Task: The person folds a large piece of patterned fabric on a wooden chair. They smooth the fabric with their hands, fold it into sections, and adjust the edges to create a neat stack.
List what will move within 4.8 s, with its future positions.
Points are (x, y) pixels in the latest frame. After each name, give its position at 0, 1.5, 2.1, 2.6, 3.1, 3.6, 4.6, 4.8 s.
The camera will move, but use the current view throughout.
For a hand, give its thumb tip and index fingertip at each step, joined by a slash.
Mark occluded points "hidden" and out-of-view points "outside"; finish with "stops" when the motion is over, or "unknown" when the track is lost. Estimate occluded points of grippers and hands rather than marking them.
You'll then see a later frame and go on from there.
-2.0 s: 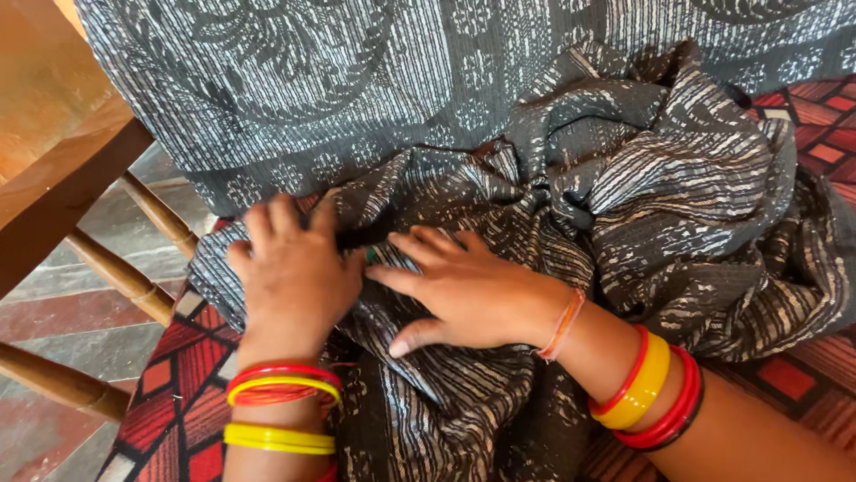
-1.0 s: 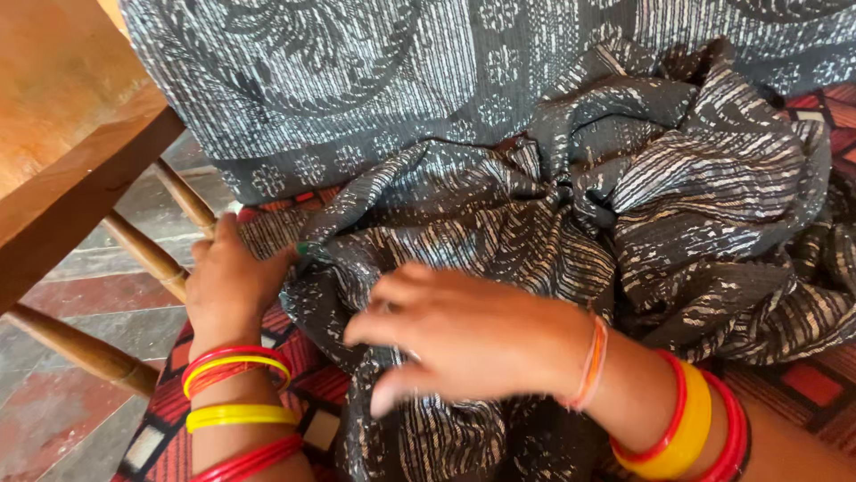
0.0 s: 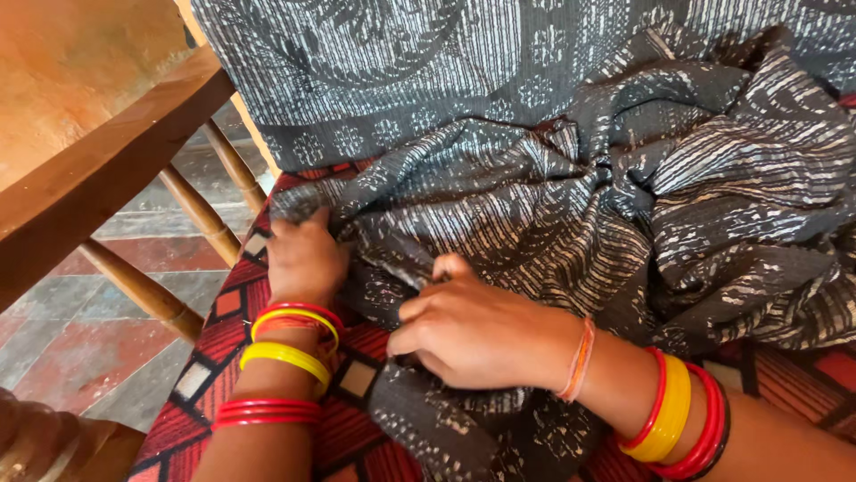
dark grey patterned fabric: (595, 241) (542, 217) (575, 212) (583, 212) (578, 213) (562, 209) (535, 226) (525, 232)
left hand: (338, 239)/(326, 207) (345, 264)/(307, 229) (300, 212)/(290, 184) (273, 183)/(272, 178) (318, 193)/(305, 177) (357, 273)/(314, 227) (331, 336)/(311, 284) (298, 335)/(295, 295)
right hand: (425, 356)/(400, 367) (352, 140)/(365, 124) (375, 197)/(380, 172) (376, 195)/(378, 168) (361, 189)/(370, 161) (368, 212)/(368, 187) (363, 304)/(349, 271) (354, 321)/(350, 275)

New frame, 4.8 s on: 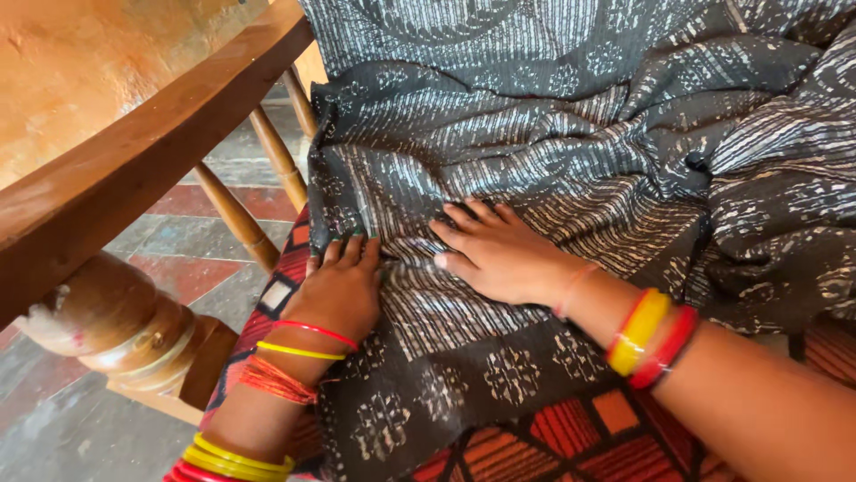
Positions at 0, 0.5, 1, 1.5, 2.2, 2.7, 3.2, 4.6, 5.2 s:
dark grey patterned fabric: (615, 187) (615, 185) (588, 200) (588, 207) (612, 208) (615, 204) (615, 219) (603, 193) (609, 191)
left hand: (379, 272)/(375, 236) (397, 342)/(373, 272) (316, 382)/(339, 315) (271, 353)/(289, 288) (400, 312)/(379, 246) (408, 310)/(393, 251) (427, 292)/(413, 244) (475, 286)/(445, 228) (516, 183)/(484, 159)
right hand: (439, 261)/(431, 220) (447, 343)/(415, 313) (419, 435)/(380, 331) outside/(298, 450) (512, 389)/(480, 384) (486, 353)/(446, 300) (569, 410)/(486, 334) (491, 235)/(475, 192) (593, 231)/(648, 211)

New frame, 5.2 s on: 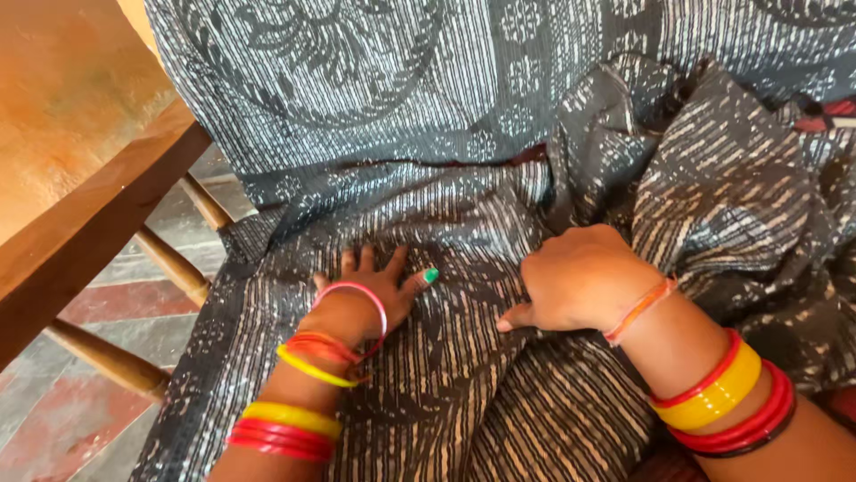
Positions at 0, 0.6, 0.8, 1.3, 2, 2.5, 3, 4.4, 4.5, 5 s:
left hand: (430, 273)/(401, 243) (444, 294)/(419, 251) (420, 269)/(390, 237) (345, 225)/(297, 212) (395, 218)/(380, 180) (373, 219)/(339, 197) (359, 223)/(329, 201) (342, 236)/(316, 214) (334, 238)/(316, 217) (433, 318)/(410, 272)
right hand: (502, 331)/(560, 297) (439, 223)/(450, 187) (452, 205)/(469, 173) (480, 185)/(494, 164) (446, 214)/(442, 191) (455, 183)/(459, 140) (420, 207)/(442, 173) (432, 261)/(453, 215) (437, 260)/(465, 209) (443, 257)/(466, 214)

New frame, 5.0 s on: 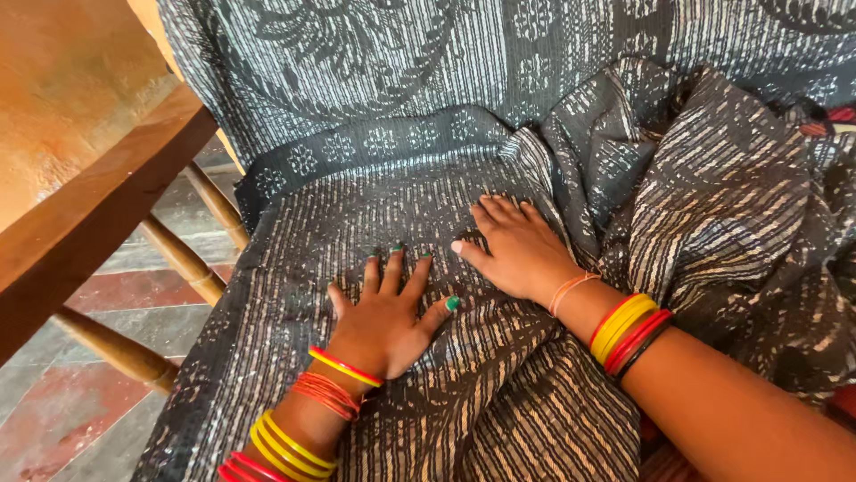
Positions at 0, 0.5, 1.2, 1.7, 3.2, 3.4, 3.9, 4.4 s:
dark grey patterned fabric: (535, 274) (525, 268) (544, 288) (558, 279) (522, 332) (515, 344) (531, 367) (539, 381)
left hand: (447, 303)/(422, 258) (434, 295)/(414, 259) (472, 346)/(429, 295) (445, 353)/(430, 303) outside/(209, 449) outside/(212, 472) outside outside/(323, 476)
right hand: (456, 243)/(477, 200) (458, 297)/(456, 246) (465, 299)/(464, 252) (465, 316)/(452, 275) outside/(286, 414) outside/(286, 437) outside outside/(390, 466)

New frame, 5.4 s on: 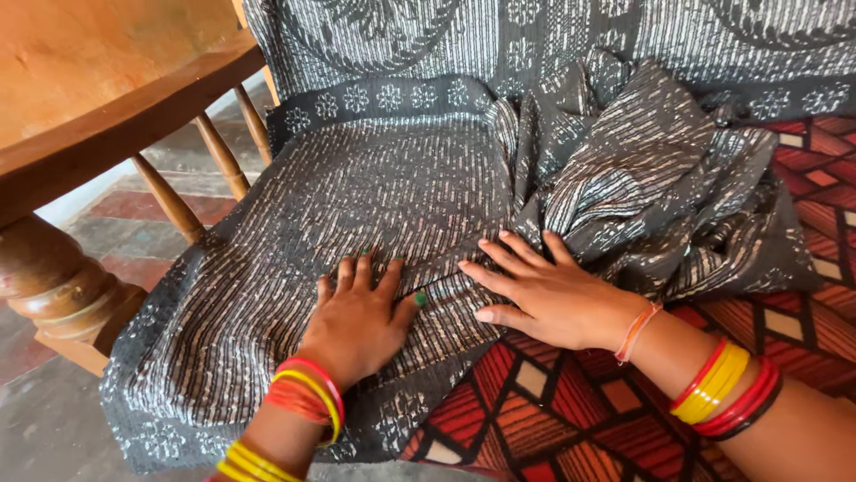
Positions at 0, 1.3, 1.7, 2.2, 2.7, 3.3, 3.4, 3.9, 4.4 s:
dark grey patterned fabric: (488, 228) (512, 214) (525, 208) (510, 205) (507, 196) (554, 188) (565, 184) (574, 195) (560, 193)
left hand: (417, 297)/(397, 251) (533, 276)/(508, 220) (540, 257)/(507, 204) (643, 251)/(627, 173) (667, 219)/(630, 167) (667, 259)/(647, 167) (654, 258)/(650, 172) (622, 237)/(636, 187) (628, 237)/(637, 184)
right hand: (483, 317)/(461, 261) (594, 233)/(583, 181) (613, 222)/(606, 172) (631, 226)/(637, 156) (649, 224)/(645, 175) (653, 228)/(652, 176) (668, 236)/(661, 170) (717, 295)/(687, 202) (718, 267)/(686, 199)

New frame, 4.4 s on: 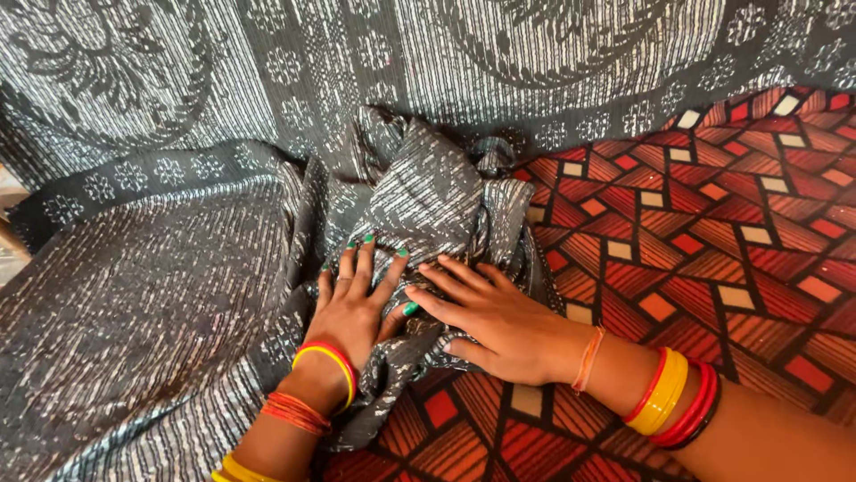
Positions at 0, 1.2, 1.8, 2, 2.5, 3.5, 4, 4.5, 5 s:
dark grey patterned fabric: (301, 295) (359, 287) (396, 276) (383, 271) (411, 258) (453, 266) (455, 267) (451, 274) (459, 272)
left hand: (402, 310)/(401, 256) (527, 266)/(531, 224) (550, 274)/(526, 226) (536, 272)/(525, 237) (629, 272)/(587, 197) (593, 256)/(549, 193) (723, 332)/(673, 353) (522, 270)/(497, 226) (531, 298)/(506, 243)
right hand: (448, 350)/(406, 290) (595, 238)/(572, 206) (601, 194)/(607, 132) (611, 212)/(614, 150) (788, 143)/(797, 89) (688, 123)/(682, 98) (622, 246)/(610, 221) (579, 256)/(563, 205) (583, 263)/(570, 236)

